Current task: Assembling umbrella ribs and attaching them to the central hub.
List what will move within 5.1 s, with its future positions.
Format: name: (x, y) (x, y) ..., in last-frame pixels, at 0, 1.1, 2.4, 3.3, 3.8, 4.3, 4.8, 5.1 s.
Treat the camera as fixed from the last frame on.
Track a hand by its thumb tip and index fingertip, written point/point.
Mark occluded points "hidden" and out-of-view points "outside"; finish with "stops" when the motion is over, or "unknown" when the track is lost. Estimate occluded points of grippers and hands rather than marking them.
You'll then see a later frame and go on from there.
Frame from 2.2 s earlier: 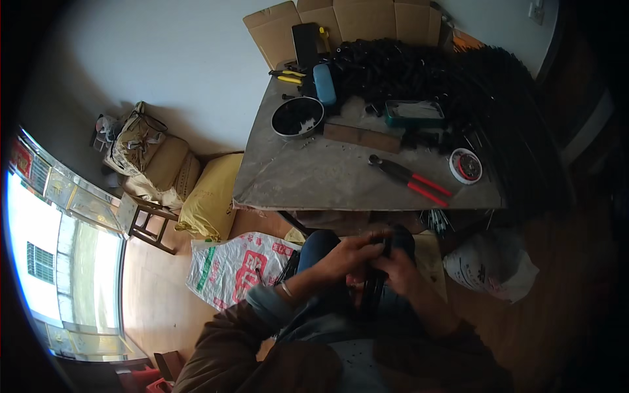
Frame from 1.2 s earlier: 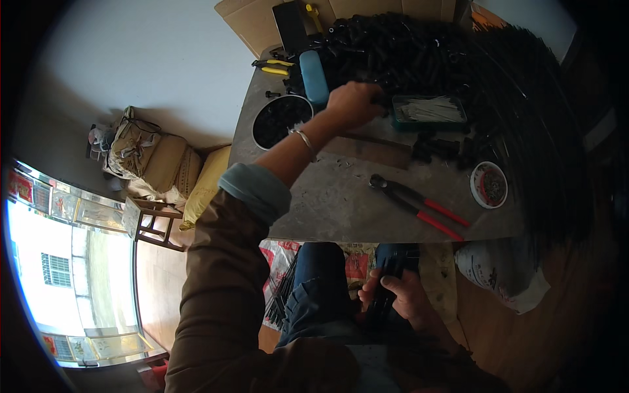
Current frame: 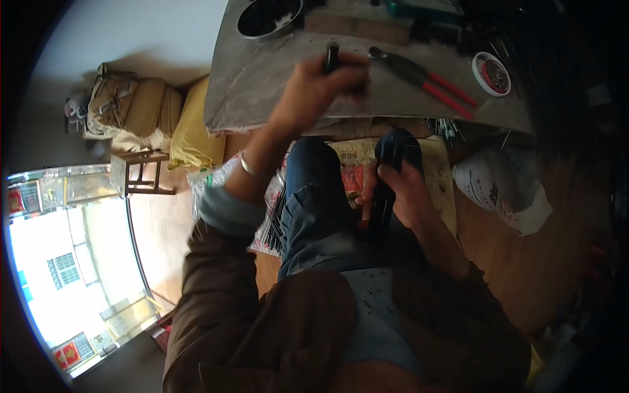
bundle of black umbrella ribs: (385, 192) (361, 223) (359, 218) (358, 217) (357, 218) (358, 216) stops
black plastic umbrella hub: (331, 59) (307, 145) (305, 139) (305, 136) (302, 137) (301, 139) (298, 138) (305, 156)
left hand: (358, 75)/(364, 65) (334, 143)/(338, 131) (333, 139)/(335, 128) (334, 139)/(338, 130) (331, 139)/(336, 130) (332, 142)/(335, 131) (324, 138)/(334, 127) (329, 160)/(336, 147)
right hand: (381, 166)/(370, 176) (356, 190)/(349, 185) (356, 184)/(346, 184) (352, 188)/(343, 178) (352, 184)/(345, 186) (353, 183)/(345, 185) (351, 184)/(345, 181) (354, 182)/(347, 178)

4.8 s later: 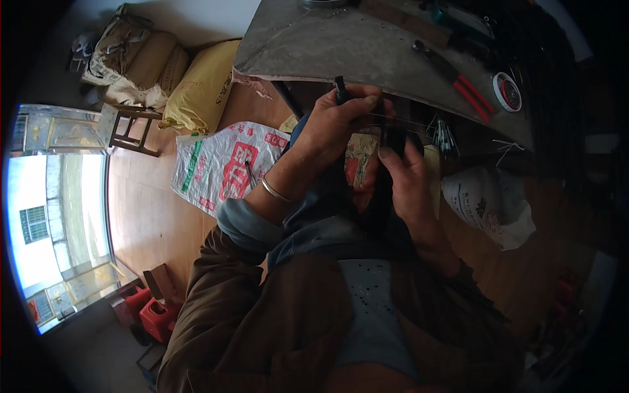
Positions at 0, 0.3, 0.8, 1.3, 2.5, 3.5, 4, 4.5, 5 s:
black plastic umbrella hub: (341, 92) (343, 111) (350, 113) (348, 114) (351, 115) (389, 93) (390, 94) (390, 96) (386, 97)
left hand: (369, 97)/(378, 91) (370, 119)/(372, 112) (379, 129)/(378, 122) (378, 129)/(381, 122) (373, 115)/(378, 119) (384, 94)/(402, 93) (392, 96)/(399, 85) (387, 99)/(401, 86) (381, 95)/(399, 90)
right hand: (385, 147)/(377, 145) (387, 146)/(379, 142) (383, 148)/(377, 145) (379, 153)/(372, 154) (378, 146)/(382, 126) (380, 142)/(381, 136) stops

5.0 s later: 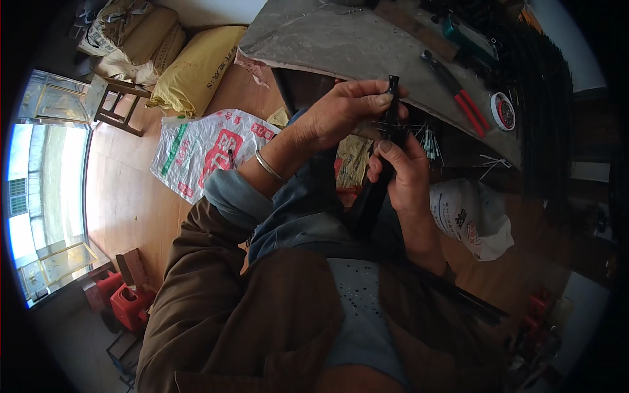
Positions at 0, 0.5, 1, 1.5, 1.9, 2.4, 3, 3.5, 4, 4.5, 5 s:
bundle of black umbrella ribs: (376, 189) (378, 189) (380, 182) (384, 186) (387, 190) (388, 193) (390, 194) (388, 197) (392, 197) (394, 187) (388, 149)
black plastic umbrella hub: (392, 99) (394, 100) (386, 101) (392, 107) (398, 112) (403, 115) (409, 116) (406, 117) (409, 119) (420, 110) (430, 92)
left hand: (389, 96)/(405, 94) (387, 96)/(404, 94) (389, 134)/(386, 116) (388, 140)/(394, 125) (392, 145)/(404, 130) (397, 150)/(409, 132) (398, 145)/(408, 132) (391, 146)/(404, 136) (392, 145)/(404, 129) (381, 135)/(383, 103) (413, 116)/(409, 97)
right hand: (385, 142)/(382, 136) (386, 142)/(383, 136) (381, 140)/(378, 135) (383, 153)/(375, 146) (389, 159)/(376, 154) (390, 160)/(379, 160) (395, 160)/(387, 167) (394, 163)/(387, 172) (407, 158)/(395, 145) (411, 142)/(399, 136) (413, 121)/(406, 113)

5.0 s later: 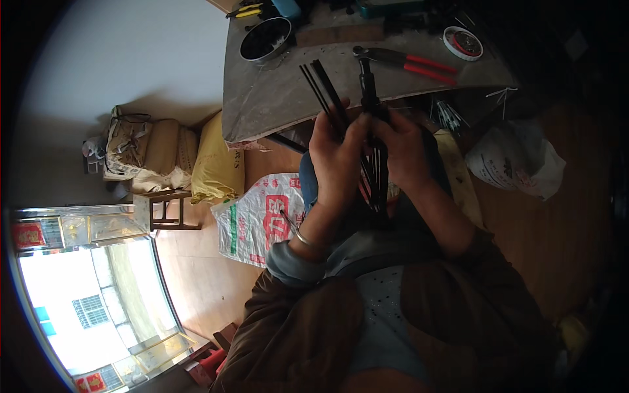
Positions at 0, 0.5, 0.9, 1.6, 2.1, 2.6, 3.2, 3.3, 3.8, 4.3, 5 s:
bundle of black umbrella ribs: (364, 157) (362, 154) (360, 159) (351, 166) (345, 169) (348, 168) (350, 169) (351, 170) (354, 166) (349, 158) (347, 158)
black plastic umbrella hub: (368, 86) (356, 86) (354, 91) (345, 99) (334, 103) (338, 104) (344, 109) (347, 111) (348, 109) (331, 100) (333, 99)
left hand: (363, 119)/(353, 104) (363, 113)/(357, 100) (356, 120)/(350, 106) (346, 130)/(340, 113) (347, 127)/(343, 118) (346, 126)/(347, 118) (344, 131)/(358, 122) (345, 130)/(363, 124) (341, 123)/(369, 123) (327, 114)/(348, 115) (334, 112)/(351, 124)
right hand: (371, 120)/(365, 116) (363, 123)/(364, 107) (362, 136)/(370, 140) (353, 137)/(358, 147) (345, 146)/(359, 154) (350, 141)/(362, 151) (354, 149)/(359, 144) (354, 151)/(358, 138) (357, 150)/(349, 129) (351, 137)/(354, 110) (368, 114)/(364, 120)

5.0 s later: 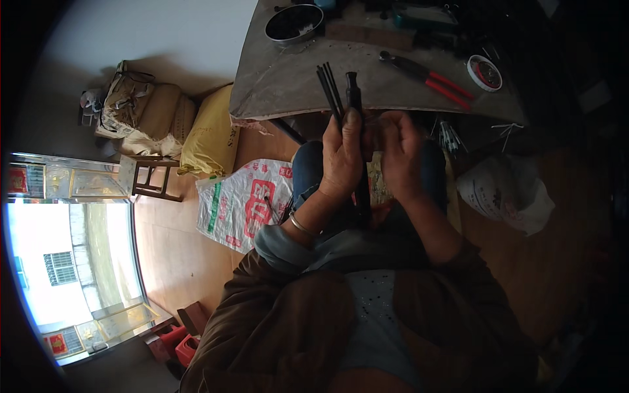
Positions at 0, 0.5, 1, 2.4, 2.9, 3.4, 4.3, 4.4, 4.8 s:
red-handled pliers: (428, 78) (428, 78) (428, 78) (416, 145) (419, 173) (415, 191) (419, 188) (421, 189) (411, 191)
left hand: (353, 109)/(366, 124) (347, 108)/(359, 122) (352, 117)/(368, 118) (349, 110)/(365, 120) (361, 112)/(373, 121) (358, 120)/(374, 133) stops
right hand: (384, 118)/(378, 123) (378, 126)/(377, 120) (397, 118)/(392, 124) (435, 148)/(431, 135) (436, 195)/(428, 189) (425, 218)/(415, 214) (424, 190)/(411, 197) (423, 194)/(414, 201) (410, 207)/(415, 220)

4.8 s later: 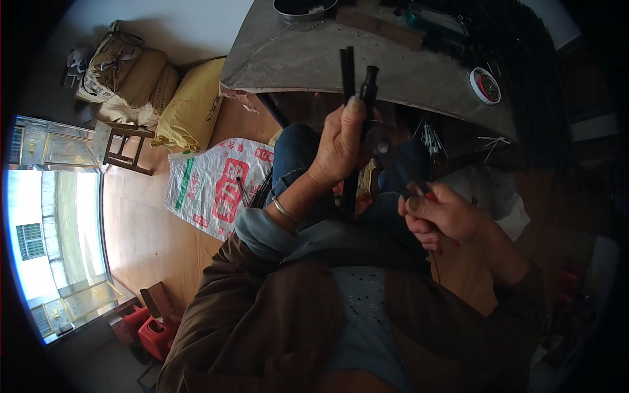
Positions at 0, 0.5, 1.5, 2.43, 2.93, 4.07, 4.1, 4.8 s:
bundle of black umbrella ribs: (353, 150) (365, 150) (367, 152) (362, 149) (356, 148) (360, 144) (357, 144) (354, 147)
black plastic umbrella hub: (370, 88) (391, 92) (396, 94) (386, 86) (372, 83) (378, 83) (374, 85) (371, 90)
red-handled pliers: (409, 185) (433, 174) (437, 176) (426, 166) (433, 146) (410, 184) (406, 184) (420, 179)
left hand: (351, 95)/(374, 125) (378, 100)/(394, 125) (379, 93)/(397, 133) (381, 92)/(391, 124) (377, 96)/(382, 116) (372, 94)/(384, 119) (371, 94)/(385, 120) (360, 94)/(380, 124)
right hand: (406, 201)/(407, 215) (429, 196)/(434, 203) (431, 201)/(436, 204) (430, 190)/(437, 180) (444, 162)/(453, 134) (406, 207)/(398, 200) (406, 210)/(396, 203) (430, 192)/(422, 190)

